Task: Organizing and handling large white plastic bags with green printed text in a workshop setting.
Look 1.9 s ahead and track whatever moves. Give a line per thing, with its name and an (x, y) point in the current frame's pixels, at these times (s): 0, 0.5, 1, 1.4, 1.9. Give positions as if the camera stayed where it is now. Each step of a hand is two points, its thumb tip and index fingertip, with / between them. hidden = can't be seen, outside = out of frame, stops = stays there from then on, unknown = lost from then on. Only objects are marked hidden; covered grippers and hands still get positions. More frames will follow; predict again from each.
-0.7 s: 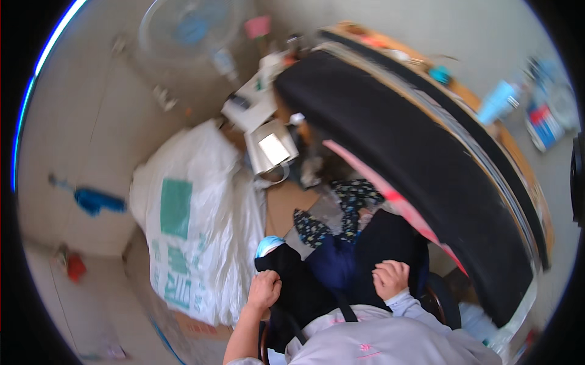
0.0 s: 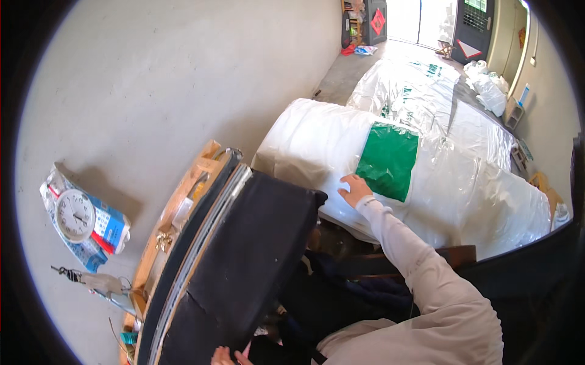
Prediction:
white plastic bag with green print: (398, 164) (385, 157) (406, 93) (343, 164) (316, 180)
left hand: (237, 353)/(228, 350) (213, 340)/(201, 338) (200, 334)/(199, 329) (241, 237)/(254, 228) (194, 265)/(202, 255)
right hand: (347, 189)/(346, 181) (392, 173)/(395, 156) (404, 77)/(403, 64) (290, 248)/(279, 239) (377, 206)/(377, 198)

